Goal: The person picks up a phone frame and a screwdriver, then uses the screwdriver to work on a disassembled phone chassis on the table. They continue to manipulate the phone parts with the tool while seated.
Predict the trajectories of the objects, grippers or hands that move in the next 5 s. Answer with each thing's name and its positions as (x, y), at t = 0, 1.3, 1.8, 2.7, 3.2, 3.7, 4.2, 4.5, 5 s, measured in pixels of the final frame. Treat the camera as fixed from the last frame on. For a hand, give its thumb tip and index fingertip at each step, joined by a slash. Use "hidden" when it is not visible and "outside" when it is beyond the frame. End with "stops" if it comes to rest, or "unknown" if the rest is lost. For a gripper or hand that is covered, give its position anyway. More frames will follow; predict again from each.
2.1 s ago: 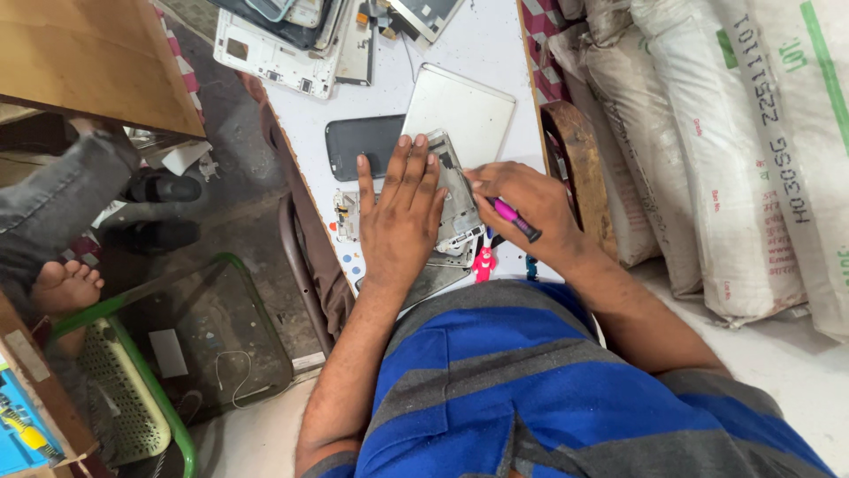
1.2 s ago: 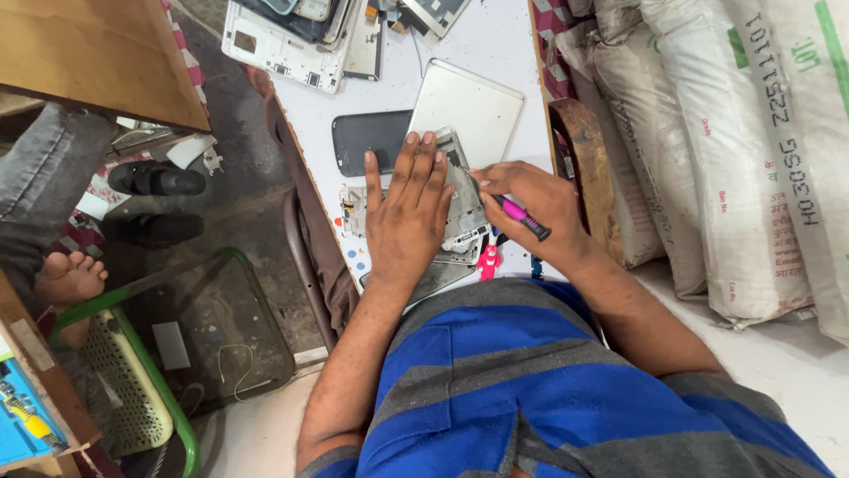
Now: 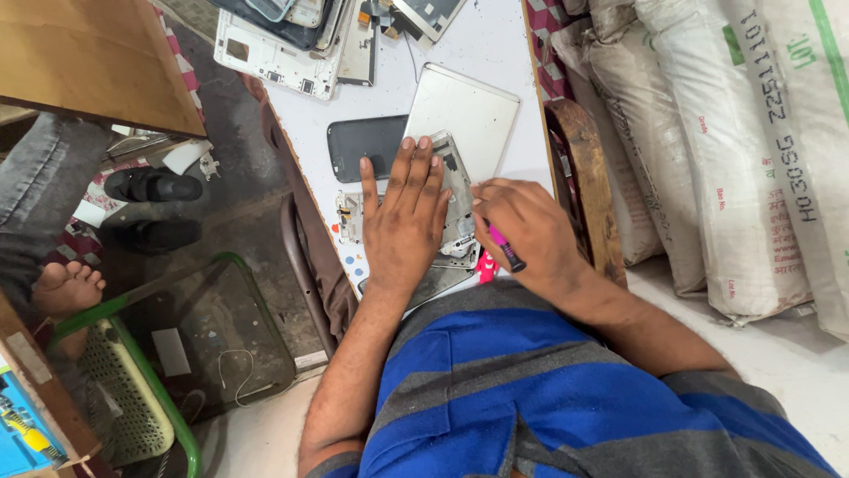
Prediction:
pink and black screwdriver: (499, 238) (500, 232) (504, 232) (502, 219) (510, 218) (506, 222) (509, 213) (503, 219) (505, 221)
right hand: (477, 217)/(481, 209) (476, 212)/(482, 206) (479, 214)/(482, 204) (475, 204)/(478, 192) (480, 207)/(481, 195) (475, 203)/(478, 194) (478, 201)/(479, 191) (476, 206)/(477, 196) (474, 213)/(477, 202)

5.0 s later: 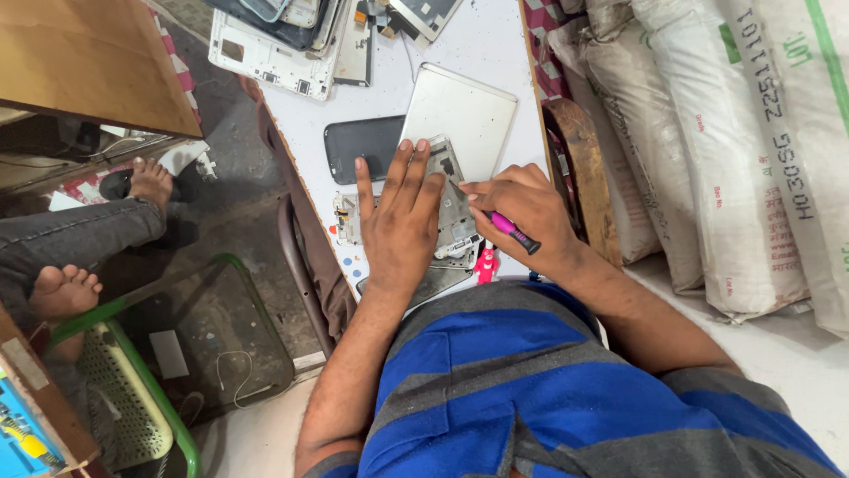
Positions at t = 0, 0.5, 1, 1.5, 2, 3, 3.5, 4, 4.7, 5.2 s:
pink and black screwdriver: (503, 223) (502, 222) (499, 228) (494, 231) (496, 234) (482, 229) (484, 208) (492, 224) (500, 204) (501, 214)
left hand: (435, 191)/(437, 178) (430, 183)/(428, 181) (418, 189)/(407, 163) (452, 199)/(412, 146) (459, 216)/(428, 153) (452, 213)/(426, 152) (455, 214)/(424, 148) stops
right hand: (471, 215)/(474, 205) (472, 212)/(475, 203) (470, 211)/(476, 208) (467, 215)/(473, 211) (466, 220)/(470, 210) (455, 212)/(459, 205) (456, 197)/(455, 181) (462, 207)/(467, 197) (464, 196)/(465, 185) (469, 204)/(469, 194)

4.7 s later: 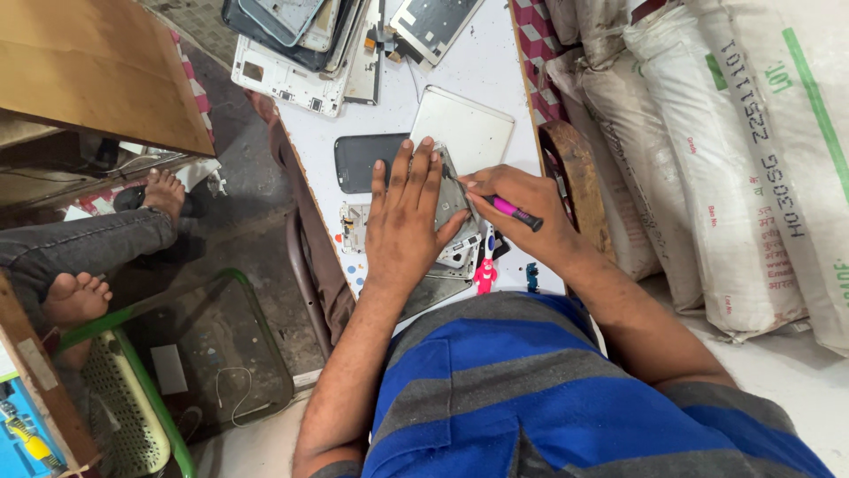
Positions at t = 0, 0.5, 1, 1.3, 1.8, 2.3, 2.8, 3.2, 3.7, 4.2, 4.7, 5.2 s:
pink and black screwdriver: (504, 207) (506, 217) (501, 213) (494, 212) (502, 218) (498, 212) (492, 213) (499, 224) (503, 217) (500, 224) (505, 216) (507, 218)

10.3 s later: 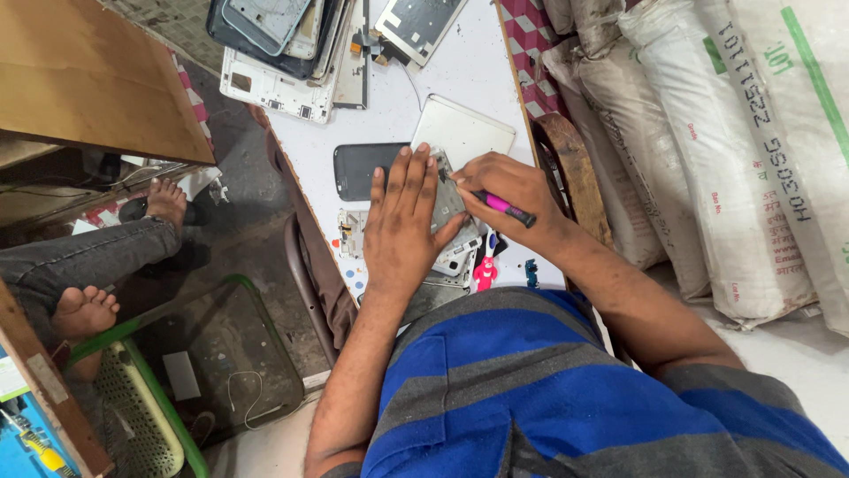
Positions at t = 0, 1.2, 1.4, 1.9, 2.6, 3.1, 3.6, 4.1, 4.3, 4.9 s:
pink and black screwdriver: (496, 202) (487, 211) (499, 216) (500, 215) (499, 209) (491, 214) (486, 217) (484, 216) (482, 217) (512, 197)
right hand: (462, 198)/(465, 186) (452, 196)/(455, 189) (460, 208)/(463, 199) (461, 207)/(463, 196) (459, 199)/(461, 193) (452, 197)/(457, 192) (448, 192)/(454, 188) (445, 189)/(452, 188) (446, 189)/(450, 187) (465, 192)/(468, 176)

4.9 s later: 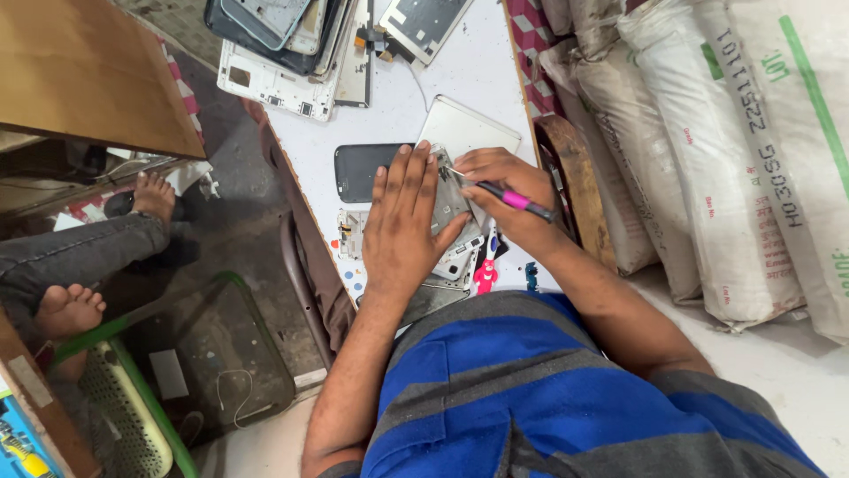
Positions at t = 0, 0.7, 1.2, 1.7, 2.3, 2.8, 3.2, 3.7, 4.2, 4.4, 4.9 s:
pink and black screwdriver: (512, 199) (542, 147) (515, 131) (487, 158) (486, 145) (481, 129) (472, 128) (486, 118) (490, 127) stops
right hand: (465, 193)/(469, 177) (508, 178)/(559, 101) (478, 155)/(561, 93) (464, 169)/(500, 136) (465, 161)/(500, 113) (460, 151)/(496, 95) (456, 151)/(477, 89) (467, 147)/(501, 79) (466, 149)/(515, 86) (464, 152)/(506, 87) (464, 146)/(506, 87)

